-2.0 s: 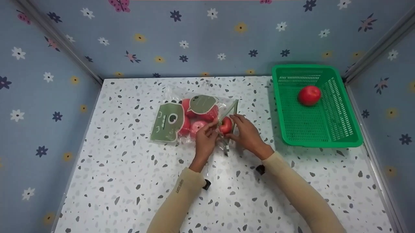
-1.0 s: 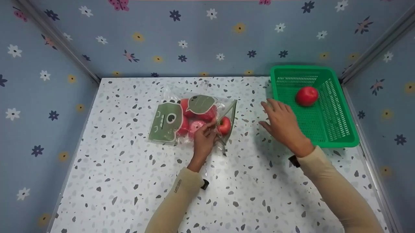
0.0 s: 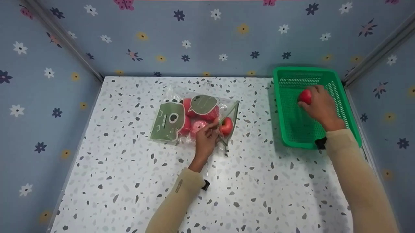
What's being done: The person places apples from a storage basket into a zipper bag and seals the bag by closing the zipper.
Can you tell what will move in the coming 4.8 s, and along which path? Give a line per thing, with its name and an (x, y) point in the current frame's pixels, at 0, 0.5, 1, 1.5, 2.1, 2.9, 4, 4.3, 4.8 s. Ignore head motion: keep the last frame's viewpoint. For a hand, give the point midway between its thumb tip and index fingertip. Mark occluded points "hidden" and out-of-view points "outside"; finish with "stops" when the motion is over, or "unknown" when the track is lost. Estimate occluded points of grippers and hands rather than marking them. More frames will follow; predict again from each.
red apple: (307, 98) (308, 97) (308, 98) (307, 100) (308, 102) (309, 98) (301, 95) (298, 97) (289, 106)
right hand: (298, 93) (301, 92) (302, 96) (302, 96) (304, 98) (306, 93) (295, 91) (293, 93) (284, 102)

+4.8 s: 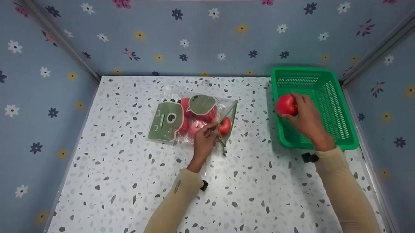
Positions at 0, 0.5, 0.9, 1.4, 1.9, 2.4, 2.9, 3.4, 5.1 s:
red apple: (287, 106) (265, 117) (252, 124) (242, 128) (237, 128) (232, 126) (229, 125) (227, 123) (221, 114)
red apple with yellowish patch: (223, 126) (223, 126) (223, 126) (223, 126) (220, 126) (213, 123) (209, 122) (204, 119) (204, 119)
right hand: (282, 102) (261, 114) (247, 122) (236, 126) (232, 125) (227, 123) (224, 121) (220, 118) (218, 110)

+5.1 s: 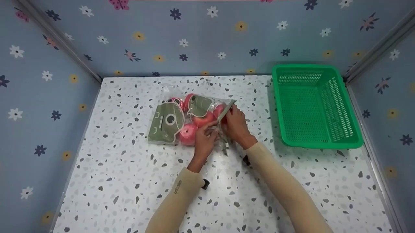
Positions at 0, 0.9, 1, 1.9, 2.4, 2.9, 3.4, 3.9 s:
left hand: (213, 124) (213, 124) (213, 124) (213, 124) (213, 125) (214, 126) (214, 126) (215, 132)

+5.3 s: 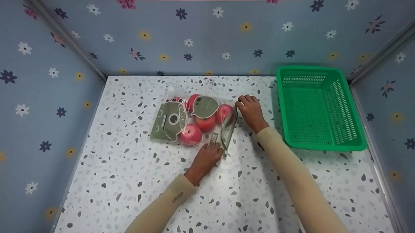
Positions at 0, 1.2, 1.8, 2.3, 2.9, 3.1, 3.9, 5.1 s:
red apple: (225, 113) (228, 121) (236, 121) (241, 117) (256, 120) (259, 122) (265, 127) (266, 126)
red apple with yellowish patch: (206, 122) (209, 120) (215, 122) (219, 123) (230, 129) (233, 131) (239, 132) (240, 132)
clear zipper bag with green cartoon print: (194, 120) (204, 118) (214, 120) (223, 121) (233, 124) (236, 124) (242, 124) (243, 124)
left hand: (213, 146) (196, 130) (190, 124) (186, 118) (191, 114) (193, 113) (195, 105) (196, 102)
right hand: (234, 100) (244, 101) (256, 103) (265, 105) (281, 102) (286, 101) (297, 98) (299, 96)

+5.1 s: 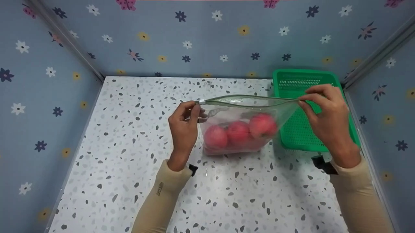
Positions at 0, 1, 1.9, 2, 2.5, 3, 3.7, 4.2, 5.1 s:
red apple: (263, 126) hidden (265, 121) (265, 121) (266, 121) (269, 120) (262, 122) (258, 123) (263, 123)
right hand: (295, 98) (240, 97) (200, 98) (201, 99) (204, 98) (210, 98) (225, 94) (240, 94) (265, 93)

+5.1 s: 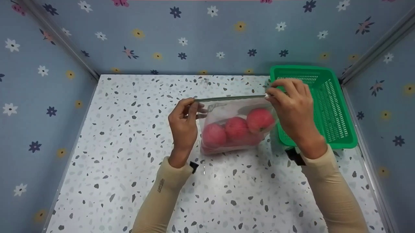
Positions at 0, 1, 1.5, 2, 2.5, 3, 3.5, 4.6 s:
red apple: (260, 120) (260, 122) (260, 122) (261, 127) (262, 142) (261, 165) (244, 190) hidden
red apple with yellowish patch: (236, 128) (235, 128) (235, 128) (236, 130) (236, 140) (236, 159) (232, 169) hidden
clear zipper bag with green cartoon print: (239, 123) (238, 123) (239, 123) (240, 126) (241, 139) (238, 155) (232, 170) (226, 169)
left hand: (193, 100) (192, 100) (190, 100) (191, 102) (194, 114) (195, 130) (200, 145) (189, 157)
right hand: (262, 91) (282, 93) (290, 94) (294, 102) (294, 132) (281, 151) (251, 143) (246, 133)

